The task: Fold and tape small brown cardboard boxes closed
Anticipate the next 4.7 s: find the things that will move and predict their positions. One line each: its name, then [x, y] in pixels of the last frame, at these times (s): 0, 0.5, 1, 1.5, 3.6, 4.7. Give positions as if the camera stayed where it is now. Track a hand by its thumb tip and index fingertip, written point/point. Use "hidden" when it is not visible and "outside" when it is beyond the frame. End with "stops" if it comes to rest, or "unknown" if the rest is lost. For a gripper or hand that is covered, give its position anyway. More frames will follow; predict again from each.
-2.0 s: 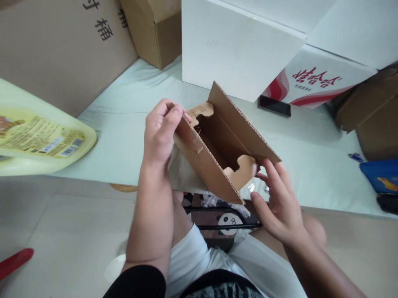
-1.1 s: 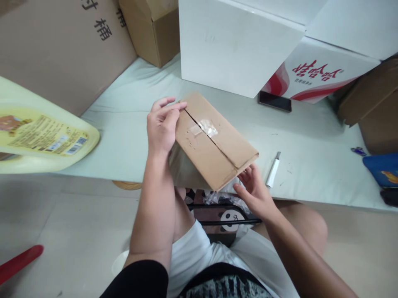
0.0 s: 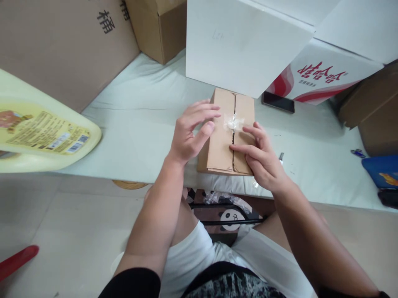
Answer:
small brown cardboard box: [228, 132] [239, 132] [241, 134] [235, 133] [213, 121] [257, 128]
silver utility knife: [280, 159] [278, 169] [295, 157] [273, 130] [276, 155] [276, 155]
left hand: [217, 122]/[226, 122] [230, 128]/[238, 126] [232, 132]/[238, 127] [231, 133]/[237, 126] [190, 107]/[184, 114] [225, 123]/[221, 120]
right hand: [244, 157]/[228, 151] [275, 170]/[279, 160] [300, 169]/[297, 160] [270, 136]/[262, 133] [275, 175]/[274, 164] [273, 156]/[269, 144]

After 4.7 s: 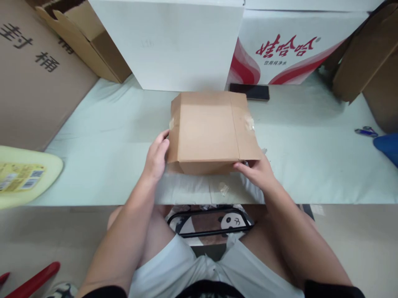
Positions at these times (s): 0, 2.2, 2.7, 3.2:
small brown cardboard box: [210, 132] [201, 158] [203, 157] [199, 165]
right hand: [230, 163]/[234, 146] [245, 162]/[235, 158] [285, 142]/[253, 149] [235, 165]/[236, 140]

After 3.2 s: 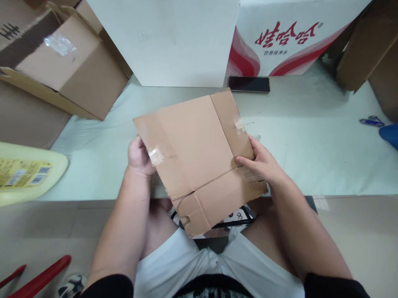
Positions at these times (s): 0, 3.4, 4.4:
small brown cardboard box: [198, 159] [395, 32] [131, 98]
left hand: [150, 130]/[159, 132] [134, 119]/[147, 128] [22, 131]/[52, 141]
right hand: [234, 158]/[235, 133] [334, 80]/[358, 66] [38, 105]/[35, 104]

